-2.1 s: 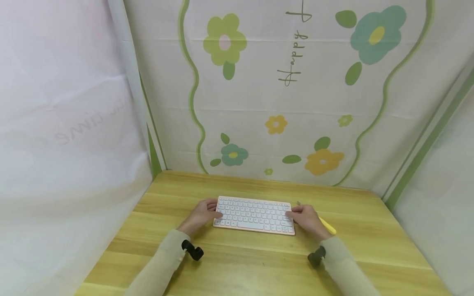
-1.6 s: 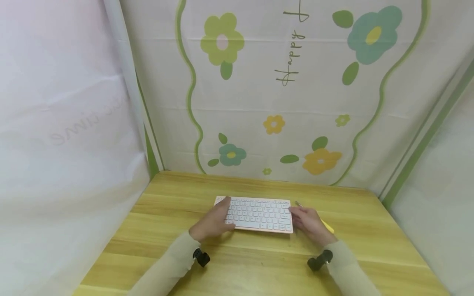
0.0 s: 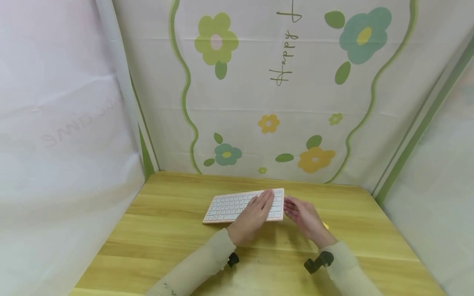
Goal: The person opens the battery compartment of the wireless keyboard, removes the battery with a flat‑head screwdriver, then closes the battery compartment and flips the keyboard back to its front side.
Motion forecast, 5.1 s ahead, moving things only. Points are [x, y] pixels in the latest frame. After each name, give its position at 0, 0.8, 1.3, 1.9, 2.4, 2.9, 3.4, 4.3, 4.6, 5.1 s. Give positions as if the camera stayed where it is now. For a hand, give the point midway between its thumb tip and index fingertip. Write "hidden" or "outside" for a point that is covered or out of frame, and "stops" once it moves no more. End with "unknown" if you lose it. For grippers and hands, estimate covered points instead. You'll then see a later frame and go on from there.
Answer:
pink and white wireless keyboard: [245, 206] [228, 184] [229, 193] [251, 207] [249, 219] stops
small pink battery cover: hidden hidden [259, 198] [280, 193] [276, 206] stops
left hand: [266, 206] [222, 171] [214, 182] [213, 207] [213, 221] [212, 224] [213, 216] unknown
right hand: [286, 200] [268, 210] [261, 213] [288, 206] [286, 220] [285, 222] [285, 214] [274, 213] stops

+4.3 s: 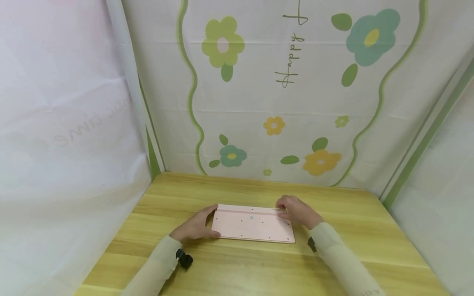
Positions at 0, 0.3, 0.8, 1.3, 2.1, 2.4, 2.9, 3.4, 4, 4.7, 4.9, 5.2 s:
small pink battery cover: [278, 211] [278, 211] [278, 211] [278, 211] [276, 210] [276, 204] stops
right hand: [278, 215] [278, 215] [277, 214] [278, 214] [278, 212] [278, 207] [274, 204] [275, 201] [303, 204] [318, 222] stops

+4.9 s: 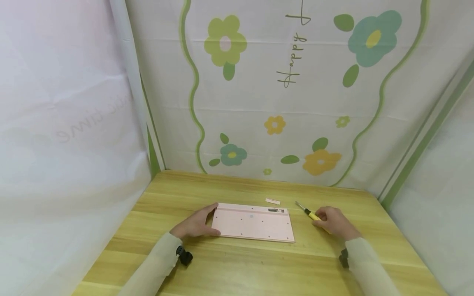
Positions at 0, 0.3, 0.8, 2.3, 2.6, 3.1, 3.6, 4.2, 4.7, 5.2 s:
yellow-handled screwdriver: [315, 217] [314, 216] [315, 215] [295, 200] [290, 198] [295, 197] [302, 208] [310, 207] [317, 212] [314, 217]
right hand: [316, 222] [314, 222] [315, 220] [299, 206] [294, 202] [295, 205] [304, 214] [311, 212] [317, 216] [315, 222]

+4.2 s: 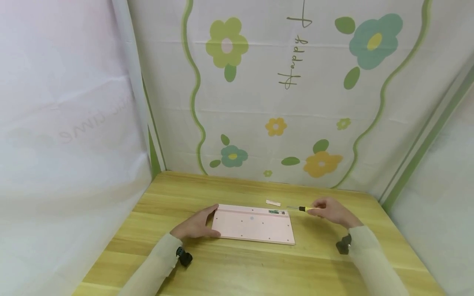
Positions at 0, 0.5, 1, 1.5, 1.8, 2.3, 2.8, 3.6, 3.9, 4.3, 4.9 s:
yellow-handled screwdriver: [311, 209] [318, 214] [315, 219] stops
green battery: [274, 212] [274, 212] [274, 212] [274, 212] [274, 212] [274, 212] [274, 212] [279, 204] [279, 198] stops
right hand: [312, 214] [317, 218] [316, 224] [314, 219] [300, 214] [279, 213] [278, 216] [284, 207] [284, 202] stops

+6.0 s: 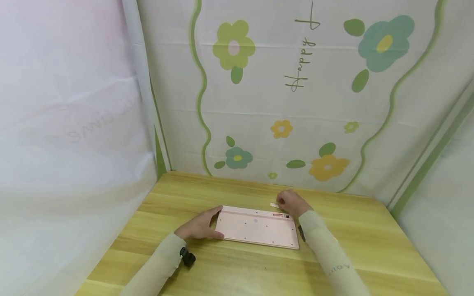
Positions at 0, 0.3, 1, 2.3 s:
small pink battery cover: [277, 206] [277, 205] [280, 206] [283, 215]
right hand: [279, 207] [279, 208] [283, 208] [283, 216]

